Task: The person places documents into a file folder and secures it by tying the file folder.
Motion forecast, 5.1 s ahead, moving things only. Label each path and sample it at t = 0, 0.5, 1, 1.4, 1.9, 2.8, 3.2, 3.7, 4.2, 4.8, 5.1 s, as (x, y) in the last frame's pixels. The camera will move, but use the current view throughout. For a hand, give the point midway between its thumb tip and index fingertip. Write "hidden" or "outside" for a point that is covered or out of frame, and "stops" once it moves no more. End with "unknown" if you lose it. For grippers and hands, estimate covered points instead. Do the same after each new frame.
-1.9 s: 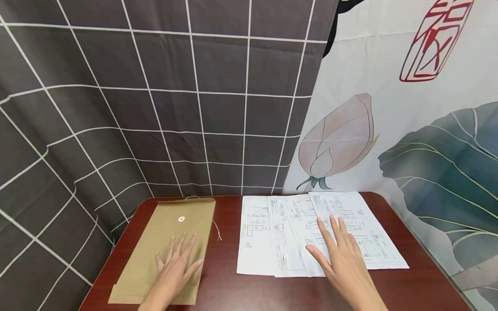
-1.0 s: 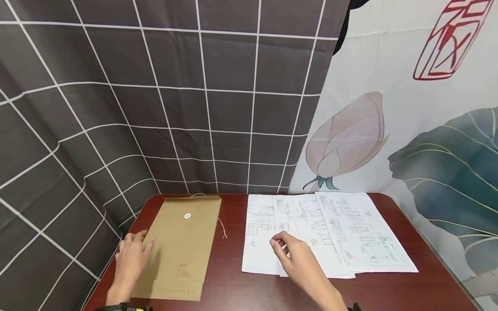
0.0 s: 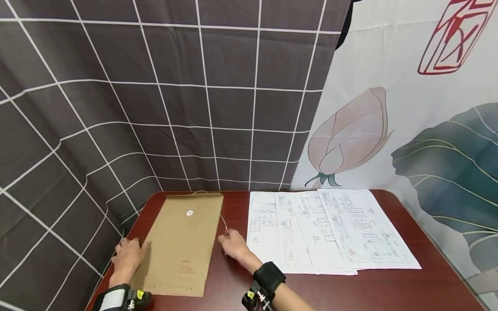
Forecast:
brown kraft string-tie file folder: (180, 243) (180, 243) (180, 245) (185, 241) (197, 227) (205, 211) (205, 209) (205, 206) (199, 200) (196, 209) (203, 219)
right hand: (224, 236) (216, 241) (214, 242) (216, 234) (230, 225) (237, 219) (238, 219) (238, 219) (248, 212) (270, 202) (269, 209)

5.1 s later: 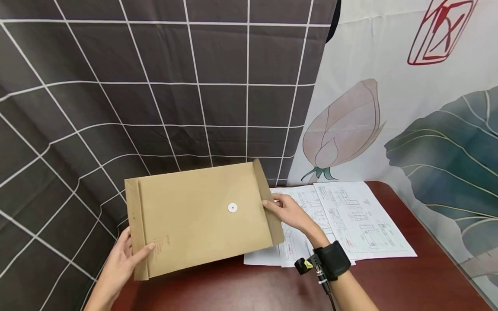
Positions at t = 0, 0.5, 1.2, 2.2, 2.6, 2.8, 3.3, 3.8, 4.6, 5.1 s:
brown kraft string-tie file folder: (200, 217) (206, 217) (199, 214) (197, 217) (195, 219) (191, 224) (187, 232) (194, 235) stops
left hand: (149, 234) (148, 232) (231, 224) (217, 215) (214, 216) (213, 217) (213, 222) (230, 227) (247, 230) (305, 227)
right hand: (266, 204) (265, 211) (252, 211) (251, 214) (242, 216) (235, 229) (235, 229) (253, 220) (299, 218) (366, 199)

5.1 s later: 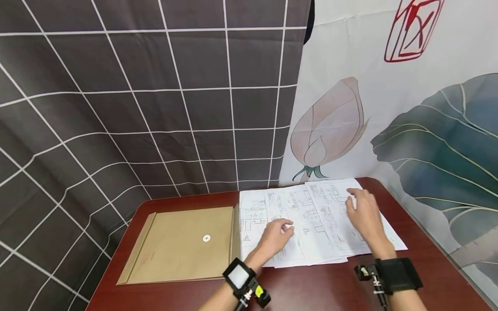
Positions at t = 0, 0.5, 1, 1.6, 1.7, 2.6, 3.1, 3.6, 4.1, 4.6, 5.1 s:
white sheet with technical drawings: (351, 215) (351, 215) (351, 215) (351, 215) (353, 214) (354, 212) (349, 210) (330, 207) (302, 216) (279, 220) (270, 222)
left hand: (295, 226) (320, 217) (326, 218) (329, 225) (329, 226) (336, 226) (332, 229) (315, 236) (290, 249) (269, 257) (232, 244)
right hand: (354, 195) (395, 198) (391, 220) (391, 227) (391, 226) (388, 226) (386, 217) (369, 209) (342, 214) (319, 214) (308, 210)

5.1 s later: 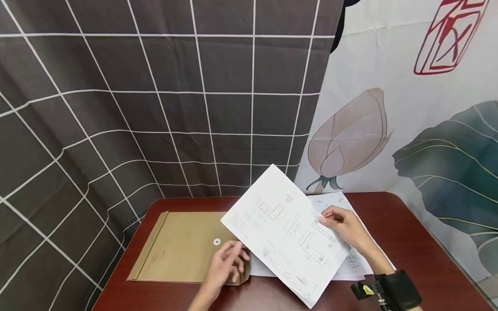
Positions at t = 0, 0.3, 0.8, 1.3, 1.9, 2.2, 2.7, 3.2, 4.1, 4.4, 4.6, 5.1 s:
white sheet with technical drawings: (288, 232) (286, 238) (284, 243) (268, 228) (267, 230) (268, 232) (281, 228) (289, 220) (300, 223) (299, 231) (296, 237) (288, 240)
left hand: (245, 250) (222, 240) (232, 259) (220, 252) (218, 255) (219, 256) (220, 257) (246, 272) (247, 260) stops
right hand: (325, 221) (322, 222) (318, 224) (332, 203) (328, 203) (326, 207) (337, 204) (349, 202) (359, 208) (354, 214) (348, 217) (335, 219)

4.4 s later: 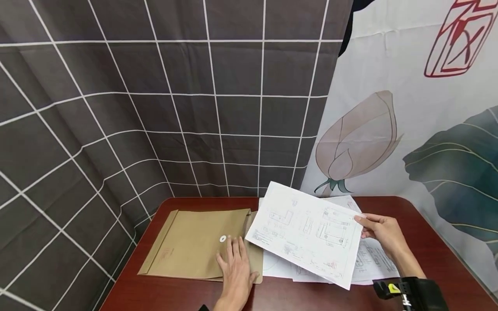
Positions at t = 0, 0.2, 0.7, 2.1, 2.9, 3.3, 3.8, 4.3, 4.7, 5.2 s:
white sheet with technical drawings: (306, 232) (302, 238) (294, 241) (271, 241) (257, 241) (252, 240) stops
right hand: (362, 217) (356, 220) (342, 221) (314, 217) (300, 216) (294, 215) (288, 215) (281, 214) (276, 213) (272, 212)

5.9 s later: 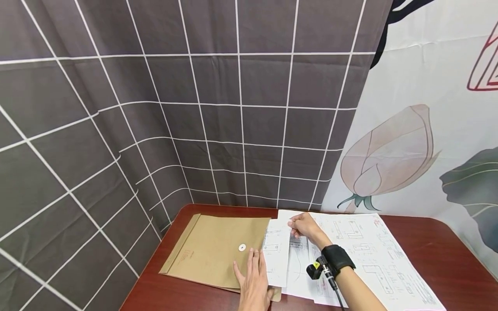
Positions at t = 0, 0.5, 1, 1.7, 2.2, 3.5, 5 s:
right hand: (292, 225) (293, 226) (293, 227) (299, 228) (294, 227) (288, 225) (277, 225)

